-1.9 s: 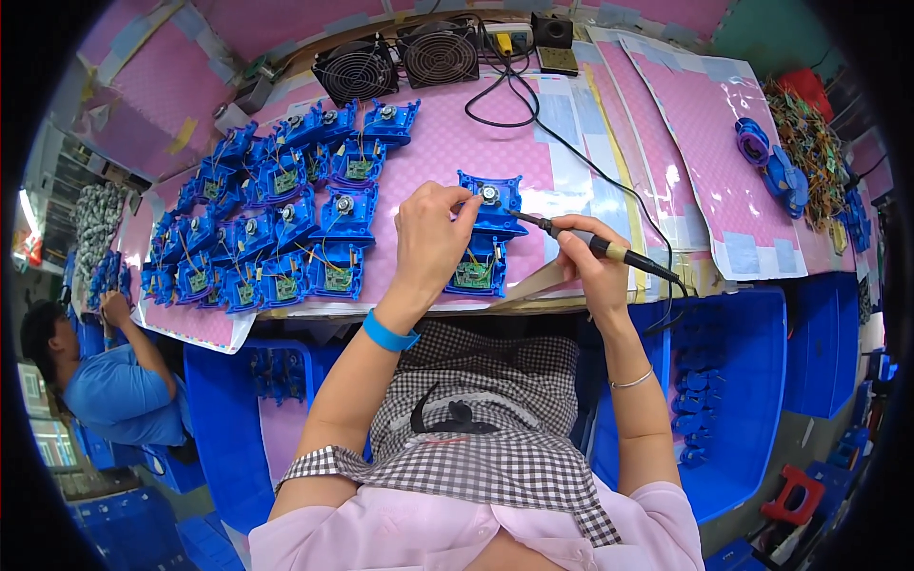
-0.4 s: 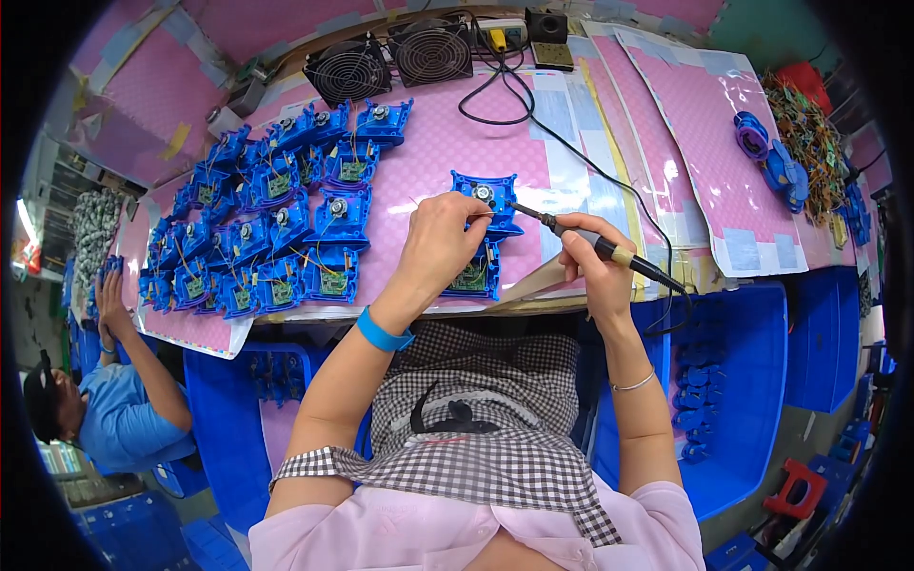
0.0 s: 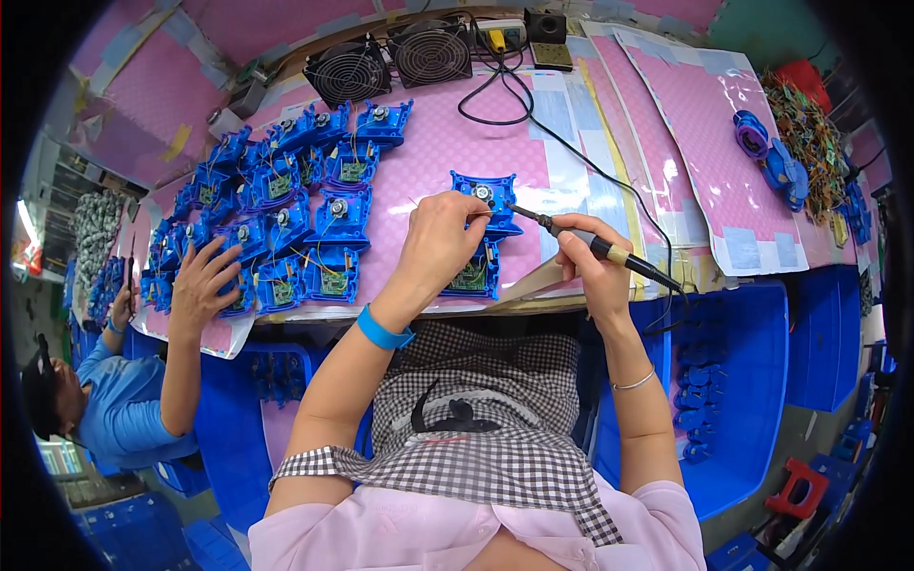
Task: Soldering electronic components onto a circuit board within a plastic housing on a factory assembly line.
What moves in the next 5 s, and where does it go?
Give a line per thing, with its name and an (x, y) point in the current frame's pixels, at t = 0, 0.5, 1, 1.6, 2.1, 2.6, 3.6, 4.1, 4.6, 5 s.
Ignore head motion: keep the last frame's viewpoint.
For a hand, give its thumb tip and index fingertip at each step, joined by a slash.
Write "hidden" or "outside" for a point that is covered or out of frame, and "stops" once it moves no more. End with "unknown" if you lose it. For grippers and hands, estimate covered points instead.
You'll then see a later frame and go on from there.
soldering iron: (597, 247) (595, 249) (611, 253) (605, 244) (579, 252) (573, 249) (645, 243) (504, 256) (413, 277) (302, 273)
blue housing half with speaker: (484, 200) (484, 200) (484, 200) (484, 200) (484, 200) (484, 200) (484, 200) (481, 199) (385, 228) (282, 233)
blue housing half with circuit board: (471, 271) (471, 271) (471, 271) (471, 271) (471, 271) (471, 271) (471, 271) (465, 273) (385, 300) (288, 287)
blue housing half with speaker: (341, 214) (341, 214) (341, 214) (341, 214) (341, 214) (341, 214) (341, 214) (347, 215) (235, 213) (233, 171)
blue housing half with circuit board: (331, 277) (331, 277) (331, 277) (331, 277) (331, 277) (331, 277) (331, 277) (320, 284) (233, 259) (186, 244)
blue housing half with speaker: (288, 223) (288, 223) (288, 223) (288, 223) (288, 223) (288, 223) (288, 223) (288, 223) (210, 217) (200, 195)
blue housing half with circuit board: (280, 287) (280, 287) (280, 287) (280, 287) (280, 287) (280, 287) (280, 287) (280, 287) (192, 262) (168, 268)
left hand: (482, 217)/(485, 211) (480, 217)/(482, 210) (482, 215)/(482, 210) (437, 211)/(425, 215) (466, 201)/(459, 199) (470, 209)/(465, 203) unknown
right hand: (563, 235)/(555, 221) (557, 239)/(551, 225) (580, 229)/(587, 203) (579, 234)/(579, 214) (546, 238)/(547, 220) (539, 233)/(540, 215) (632, 223)/(620, 207) (477, 305)/(497, 262) (407, 329)/(403, 296) (303, 308)/(290, 280)

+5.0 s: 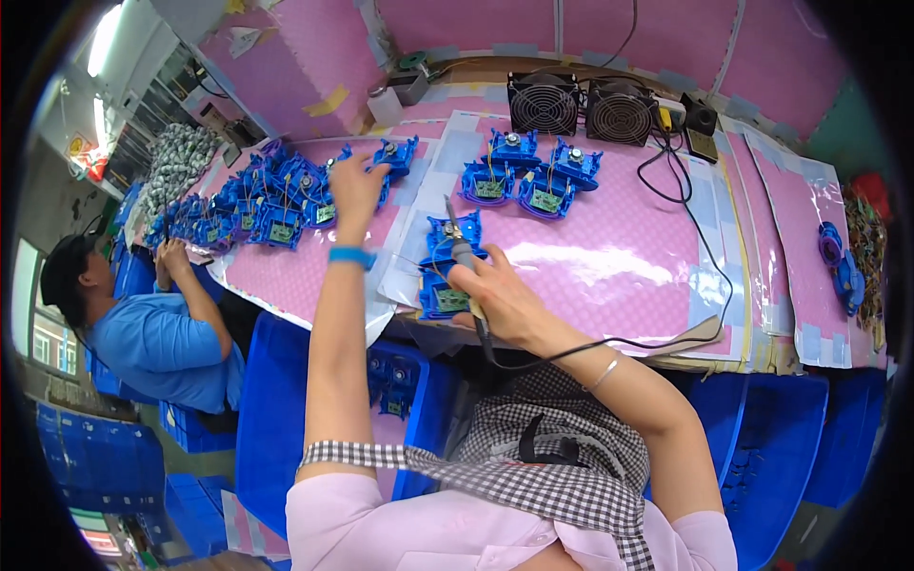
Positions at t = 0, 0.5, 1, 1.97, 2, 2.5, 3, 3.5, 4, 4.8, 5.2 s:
soldering iron: (468, 283) (422, 210) (763, 289) (786, 226) (784, 228) (713, 223) (670, 285) (714, 323) (705, 310) (725, 304) (715, 302)
blue housing half with speaker: (454, 237) (428, 170) hidden hidden hidden (420, 176) stops
blue housing half with circuit board: (447, 293) (404, 213) (410, 215) (423, 219) stops
blue housing half with speaker: (830, 246) (830, 246) (830, 246) (772, 218) (767, 219) (667, 251) (643, 246) (636, 255) stops
blue housing half with circuit board: hidden hidden hidden (770, 205) (764, 205) (627, 309) (615, 309) stops
blue housing half with circuit board: (323, 210) (371, 187) stops
blue housing half with circuit board: (280, 228) (328, 191) hidden hidden hidden hidden hidden hidden hidden hidden hidden
left hand: (369, 167)/(359, 164) (314, 208)/(320, 217) (481, 168)/(470, 149) (504, 257)/(493, 283) (543, 258)/(534, 277) (605, 303)/(588, 298) (596, 329)/(581, 332) (597, 255)/(610, 249) (610, 263)/(613, 256) (629, 263)/(629, 256) (633, 261)/(634, 257)
right hand: (455, 318)/(457, 286) (412, 234)/(414, 204) (747, 261)/(760, 273) (779, 226)/(786, 219) (776, 229)/(785, 221) (683, 241)/(706, 227) (665, 279)/(664, 269) (702, 304)/(691, 295) (692, 293)/(682, 282) (706, 287)/(700, 278) (695, 289)/(691, 279)

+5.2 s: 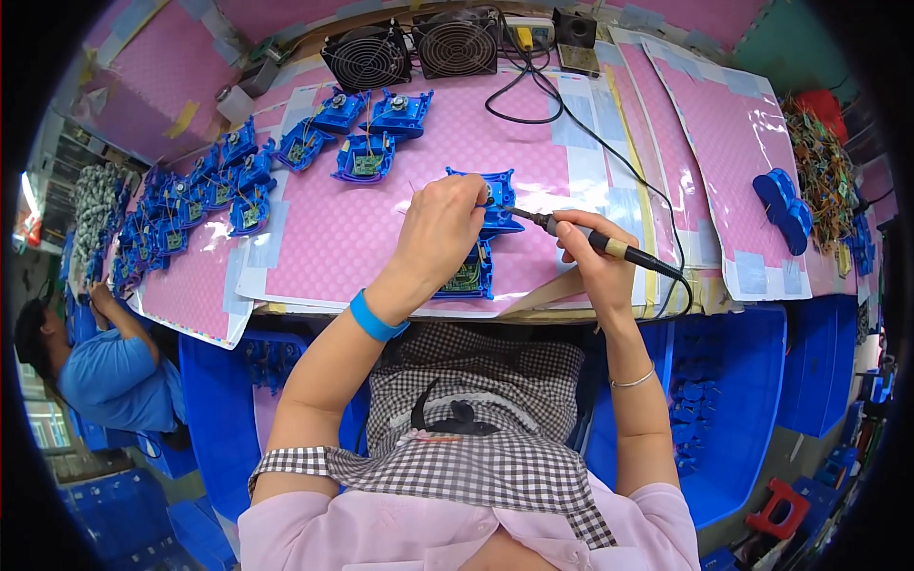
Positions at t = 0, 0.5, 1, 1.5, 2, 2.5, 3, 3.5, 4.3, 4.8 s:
soldering iron: (594, 240) (591, 237) (602, 231) (600, 237) (597, 239) hidden hidden hidden (608, 241) (622, 244)
left hand: (474, 205)/(475, 201) (480, 205)/(478, 201) (421, 206)/(409, 198) (413, 214)/(410, 214) (472, 192)/(469, 190) (487, 213)/(482, 207) stops

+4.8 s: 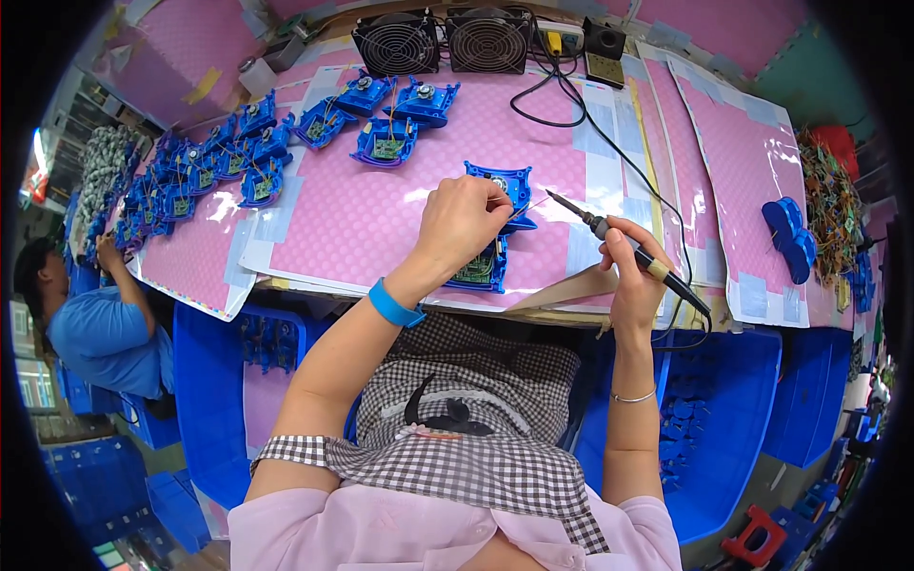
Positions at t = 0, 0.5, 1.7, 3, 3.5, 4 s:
soldering iron: (633, 253) (651, 261) (598, 253) (648, 248) (787, 257) (767, 212)
blue housing half with speaker: (500, 191) (500, 191) (500, 191) (500, 191) (500, 191) (379, 173)
blue housing half with circuit board: (476, 266) (476, 266) (476, 266) (476, 266) (503, 273) (356, 216)
left hand: (504, 209)/(499, 205) (413, 201)/(408, 203) (488, 203)/(482, 193) (498, 200)/(492, 193) (485, 222)/(470, 207) (367, 234)/(368, 224)
right hand: (610, 231)/(608, 218) (640, 241)/(636, 226) (573, 236)/(572, 221) (634, 230)/(630, 215) (784, 227)/(801, 234) (769, 215)/(780, 188)

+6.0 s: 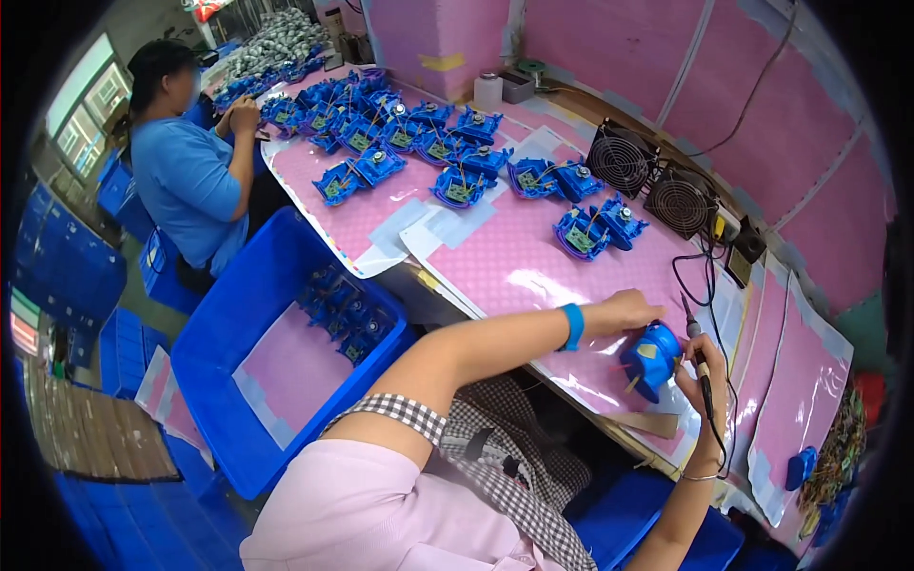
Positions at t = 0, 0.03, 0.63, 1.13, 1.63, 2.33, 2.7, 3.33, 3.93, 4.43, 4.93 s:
soldering iron: (701, 364) (700, 364) (624, 399) (675, 363) (690, 428) (662, 406) (658, 405) (676, 411) (675, 409) (681, 412) (674, 410)
blue housing half with speaker: (658, 347) (656, 345) (659, 316) (656, 317) (641, 326) stops
blue housing half with circuit board: (644, 371) (642, 370) (623, 366) (597, 367) stops
left hand: (659, 313)/(639, 330) (659, 316)/(639, 331) (589, 319)/(569, 320) (578, 354)/(557, 347) (588, 269)/(599, 272) (615, 314)/(619, 310) (617, 316)/(620, 313) (630, 328)/(633, 325) (634, 320)/(638, 314) (612, 306)/(601, 298) (628, 333)/(630, 326)
right hand: (680, 372)/(691, 359) (678, 372)/(691, 361) (606, 395)/(617, 402) (662, 355)/(670, 358) (699, 415)/(693, 394) (658, 385)/(656, 371) (655, 385)/(654, 373) (670, 389)/(667, 380) (667, 388)/(665, 378) (673, 389)/(672, 379) (665, 389)/(664, 380)

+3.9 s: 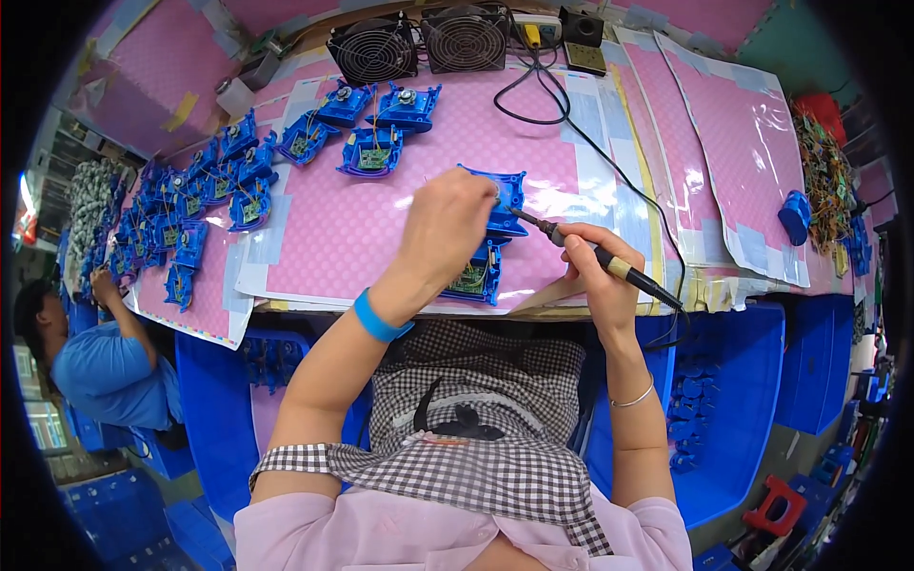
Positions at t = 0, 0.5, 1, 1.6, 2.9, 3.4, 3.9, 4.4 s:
soldering iron: (600, 256) (608, 255) (600, 256) (604, 259) (614, 261) (585, 259) (574, 255) (745, 250)
left hand: (483, 196)/(482, 188) (454, 198)/(440, 197) (488, 213)/(486, 203) (489, 215)/(489, 211) (470, 197)/(468, 191) (471, 203)/(467, 199) (474, 207)/(471, 202) (461, 208)/(454, 202)
right hand: (573, 240)/(565, 229) (580, 238)/(573, 226) (572, 241)/(565, 231) (576, 241)/(569, 230) (588, 244)/(592, 225) (554, 244)/(553, 226) (544, 241)/(543, 225) (747, 221)/(742, 208)

